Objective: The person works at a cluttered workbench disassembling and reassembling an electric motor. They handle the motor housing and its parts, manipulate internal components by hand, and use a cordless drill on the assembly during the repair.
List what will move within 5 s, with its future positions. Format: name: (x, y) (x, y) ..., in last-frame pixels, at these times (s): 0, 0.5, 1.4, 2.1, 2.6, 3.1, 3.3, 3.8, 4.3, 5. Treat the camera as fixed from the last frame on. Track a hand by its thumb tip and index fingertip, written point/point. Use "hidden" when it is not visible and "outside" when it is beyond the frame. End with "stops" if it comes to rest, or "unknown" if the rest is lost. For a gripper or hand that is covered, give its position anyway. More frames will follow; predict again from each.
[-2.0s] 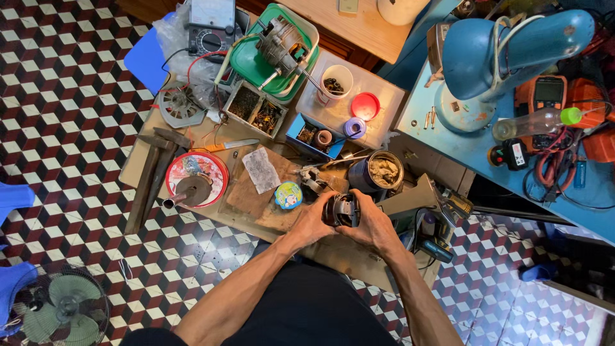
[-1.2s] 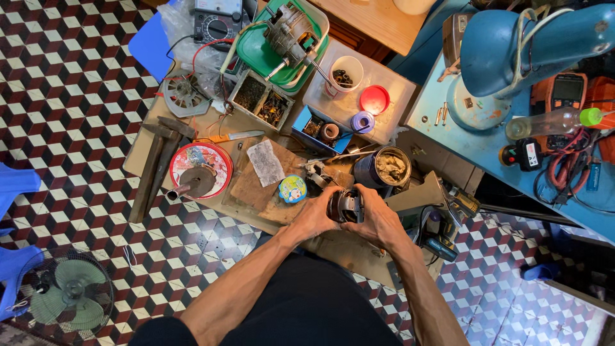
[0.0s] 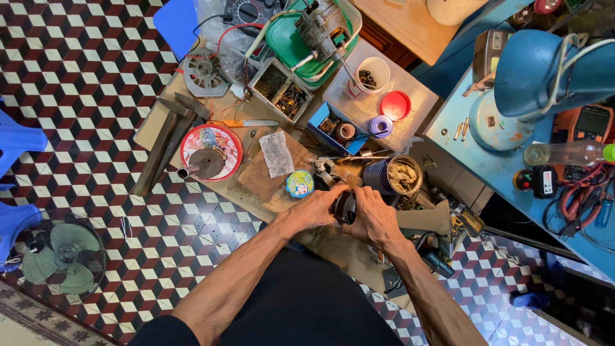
motor stator with copper windings and metal cover: (347, 207) (352, 205) (344, 200) (348, 202) (370, 214) (397, 235) (400, 235) (401, 241) (410, 231) (406, 226)
round motor end housing with rotor: (337, 206) (341, 202) (334, 199) (338, 200) (348, 202) (341, 205) (337, 206) (353, 195) stops
beige plastic fan neck: (424, 219) (424, 219) (424, 219) (424, 219) (432, 219) (420, 219) (417, 220) (416, 218) (421, 203) (420, 202)
left hand: (339, 225)/(348, 187) (322, 202)/(329, 210) (327, 182)/(337, 179) (329, 184)/(337, 180) (332, 185)/(342, 181) (328, 187)/(345, 185) (321, 189)/(338, 193) (337, 178)/(333, 174) (363, 152)/(365, 146) (421, 132)/(422, 128)
right hand: (340, 232)/(355, 192) (347, 225)/(360, 185) (338, 217)/(349, 183) (339, 220)/(355, 183) (363, 233)/(386, 195) (389, 245)/(409, 221) (391, 245)/(409, 224) (391, 248)/(410, 226) (402, 241)/(419, 212) (400, 235)/(411, 209)

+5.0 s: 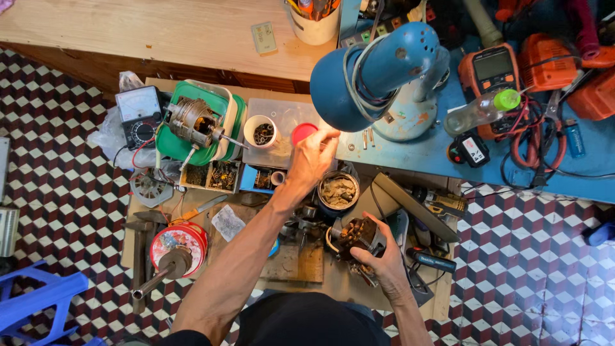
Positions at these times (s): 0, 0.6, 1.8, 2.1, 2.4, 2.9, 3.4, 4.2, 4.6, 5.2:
small dark washer: (351, 147) (351, 147) (354, 145) (342, 153) (309, 200) hidden hidden hidden hidden hidden
left hand: (332, 144)/(335, 137) (318, 185)/(313, 176) (353, 148)/(350, 144) (339, 156)/(337, 152) (307, 200)/(305, 198) (318, 185)/(317, 186) (318, 191)/(317, 192) (318, 201)/(313, 202) stops
right hand: (353, 253)/(364, 217) (360, 244)/(371, 216) (367, 246)/(378, 221) (366, 248)/(378, 222) (362, 247)/(372, 223) (363, 252)/(374, 229) (365, 254)/(375, 230) stops

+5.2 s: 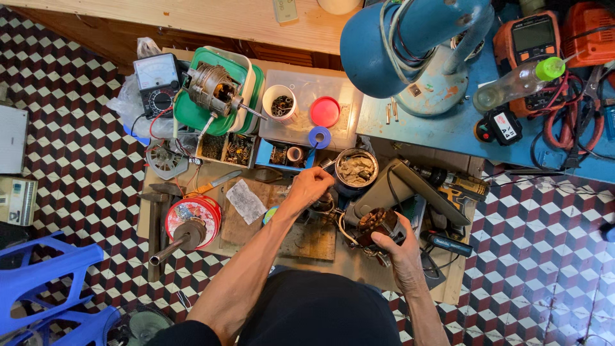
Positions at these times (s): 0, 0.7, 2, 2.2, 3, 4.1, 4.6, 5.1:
motor stator with copper windings and metal cover: (381, 229) (379, 227) (380, 232) (379, 232) (374, 234) (374, 246) (364, 223) (370, 235)
round motor end housing with rotor: (323, 203) (323, 203) (323, 203) (323, 203) (323, 203) (316, 234) (317, 227) (322, 232)
beige plastic fan neck: (383, 191) (383, 191) (383, 191) (383, 191) (383, 192) (383, 193) (372, 181) (370, 181)
left hand: (331, 181)/(330, 181) (335, 182)/(327, 179) (330, 182)/(333, 180) (331, 182)/(330, 182) (333, 188)/(330, 184) (333, 255)/(336, 244) (336, 245)/(335, 235) (340, 244)/(341, 233)
right hand: (375, 237)/(389, 214) (375, 236)/(389, 213) (375, 241)/(389, 217) (374, 240)/(388, 216) (369, 243)/(382, 219) (363, 260)/(383, 228) (358, 239)/(363, 205) (370, 243)/(375, 214)

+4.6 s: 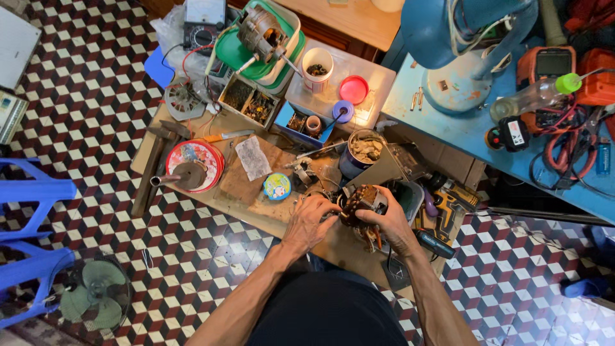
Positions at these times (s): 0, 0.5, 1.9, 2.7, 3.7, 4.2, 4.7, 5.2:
motor stator with copper windings and metal cover: (367, 204) (367, 219) (371, 215) (372, 216) (369, 215) (375, 213) stops
left hand: (335, 219)/(336, 210) (338, 221)/(340, 211) (342, 221)/(340, 211) (341, 216)/(336, 209) (323, 216)/(323, 200) (331, 210)/(342, 210) (336, 206)/(344, 213) (343, 206)/(344, 208)
right hand: (360, 214)/(368, 189) (367, 224)/(374, 204) (370, 223)/(378, 200) (369, 223)/(379, 200) (368, 224)/(377, 200) (375, 221)/(383, 198) stops

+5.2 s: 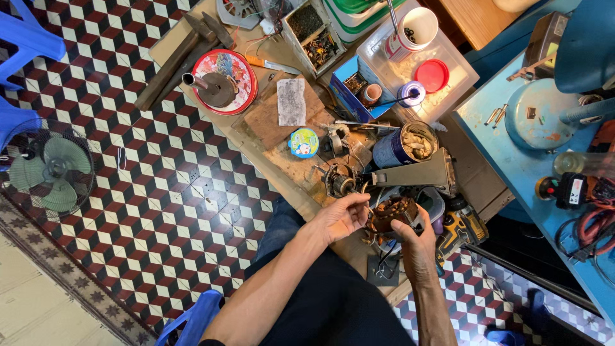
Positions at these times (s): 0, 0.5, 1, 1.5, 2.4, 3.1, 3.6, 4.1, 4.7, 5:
left hand: (365, 196)/(364, 198) (365, 195)/(362, 199) (361, 192)/(364, 190) (351, 204)/(348, 189) (358, 201)/(359, 192) (357, 202)/(358, 192) (352, 200)/(354, 191) (346, 196)/(351, 187) (347, 196)/(351, 186) (418, 161)/(425, 153)

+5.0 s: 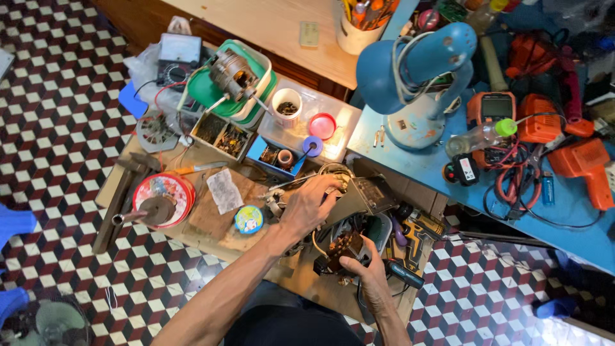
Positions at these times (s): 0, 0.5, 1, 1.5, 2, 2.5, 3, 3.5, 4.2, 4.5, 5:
motor stator with copper windings and metal cover: (347, 253) (352, 265) (357, 261) (352, 253) (349, 253) (349, 250) (352, 250) (352, 250) (328, 241) (326, 237) (315, 236)
left hand: (331, 195)/(334, 186) (374, 172)/(387, 155) (371, 171)/(372, 168) (306, 247)/(306, 242) (310, 244)/(311, 237) (307, 246)/(310, 241) (307, 248)/(303, 238) (299, 246)/(297, 236) (281, 249)/(269, 237) (268, 248)/(278, 249) (271, 225)/(283, 229)
right hand: (343, 258)/(355, 235) (350, 267)/(362, 252) (354, 266)/(367, 245) (351, 260)/(360, 238) (346, 259)/(358, 236) (347, 260)/(357, 235) (350, 261)/(361, 236) (350, 259)/(360, 234) (316, 260)/(330, 226) (316, 256)/(330, 221) (307, 257)/(319, 219)

